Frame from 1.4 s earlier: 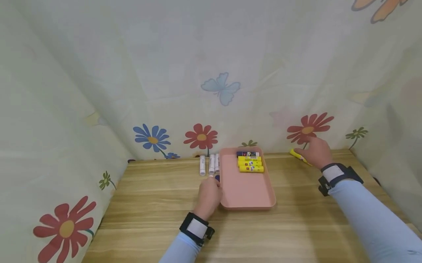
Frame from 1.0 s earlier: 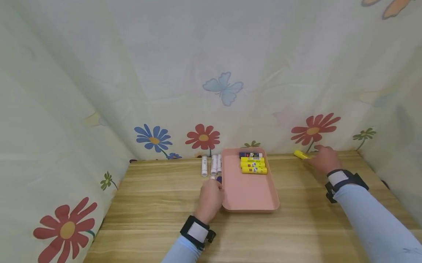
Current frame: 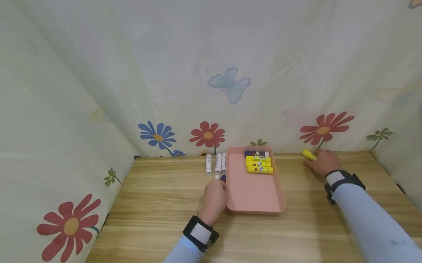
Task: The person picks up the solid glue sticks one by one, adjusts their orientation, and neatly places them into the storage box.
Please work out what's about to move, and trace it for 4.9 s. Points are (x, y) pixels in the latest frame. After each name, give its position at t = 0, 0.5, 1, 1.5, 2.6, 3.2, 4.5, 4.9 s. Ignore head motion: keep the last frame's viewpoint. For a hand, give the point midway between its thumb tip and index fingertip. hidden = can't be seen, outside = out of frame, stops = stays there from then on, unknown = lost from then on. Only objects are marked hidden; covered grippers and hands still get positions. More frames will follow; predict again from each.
yellow glue stick: (312, 156) (310, 162) (310, 169) (306, 167) (259, 163) (259, 173) stops
right hand: (309, 157) (310, 163) (309, 170) (305, 168) (260, 164) (256, 173) (260, 173) (260, 175)

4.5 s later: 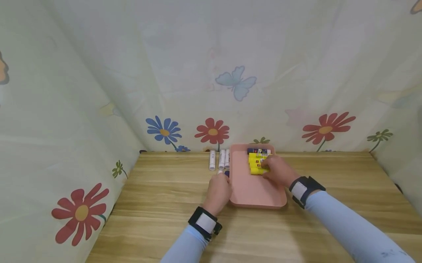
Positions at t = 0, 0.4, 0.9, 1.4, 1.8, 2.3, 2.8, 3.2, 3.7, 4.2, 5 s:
white glue stick: (220, 176) (220, 176) (220, 176) (220, 176) (220, 176) (220, 176) (220, 180) (215, 180) (210, 180) (224, 166) (260, 167)
left hand: (233, 183) (233, 182) (233, 183) (233, 181) (214, 166) (216, 168) (220, 175) (217, 182) (212, 181) (229, 161) (262, 164)
right hand: (262, 170) (263, 172) (264, 171) (281, 162) (288, 172) (282, 178) (285, 180) (283, 185) (281, 186) (283, 164) (259, 166)

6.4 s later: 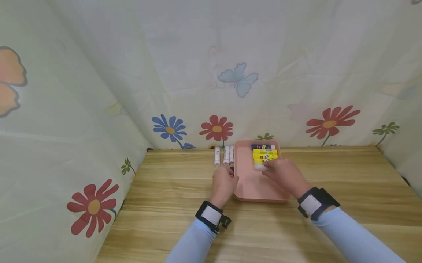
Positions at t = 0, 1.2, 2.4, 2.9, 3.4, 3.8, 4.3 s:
white glue stick: (265, 167) (265, 171) (266, 172) (265, 174) (265, 173) (266, 174) (266, 177)
left hand: (239, 175) (237, 175) (233, 169) (222, 165) (222, 167) (220, 167) (214, 160)

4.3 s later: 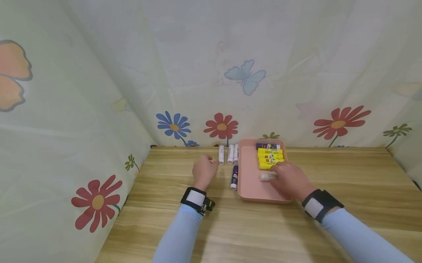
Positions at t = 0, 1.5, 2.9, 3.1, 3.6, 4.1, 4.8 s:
white glue stick: (271, 177) (272, 185) stops
white glue stick: (222, 155) (217, 159) (260, 158) (261, 159) (270, 158) (270, 170) (271, 171)
left hand: (218, 158) (217, 161) (263, 160) (265, 162) (249, 159) (241, 166) (242, 171)
right hand: (269, 175) (274, 176) (262, 158) (263, 158) (269, 157) (269, 172) (267, 174)

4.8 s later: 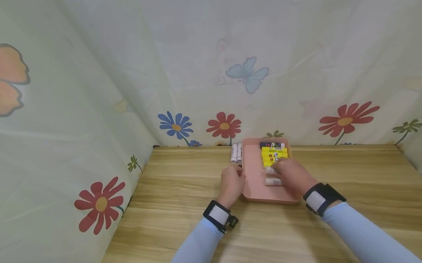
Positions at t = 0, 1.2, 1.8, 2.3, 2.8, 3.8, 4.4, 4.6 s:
white glue stick: (276, 171) (280, 180) stops
white glue stick: (234, 153) (234, 153) (234, 153) (234, 153) (234, 153) (222, 161) (233, 154) (239, 151)
left hand: (246, 171) (246, 171) (225, 154) (231, 150) (235, 152) (223, 165) (236, 155) (243, 153)
right hand: (271, 174) (284, 167) (294, 176) (297, 178) (296, 179) (296, 178) (294, 162) (285, 154)

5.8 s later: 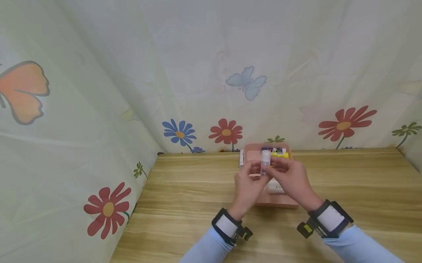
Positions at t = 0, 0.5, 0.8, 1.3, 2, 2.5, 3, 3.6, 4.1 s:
white glue stick: (281, 189) (281, 189) (281, 189) (280, 187) (279, 184) stops
white glue stick: (265, 162) (277, 160) (277, 164) (277, 186) (280, 191) (279, 187) (279, 188) stops
left hand: (269, 167) (258, 163) (250, 165) (249, 175) (247, 177) (247, 177) (248, 176) (232, 161) (230, 152)
right hand: (268, 161) (277, 158) (277, 166) (275, 189) (279, 191) (278, 189) (278, 188) (291, 171) (298, 172)

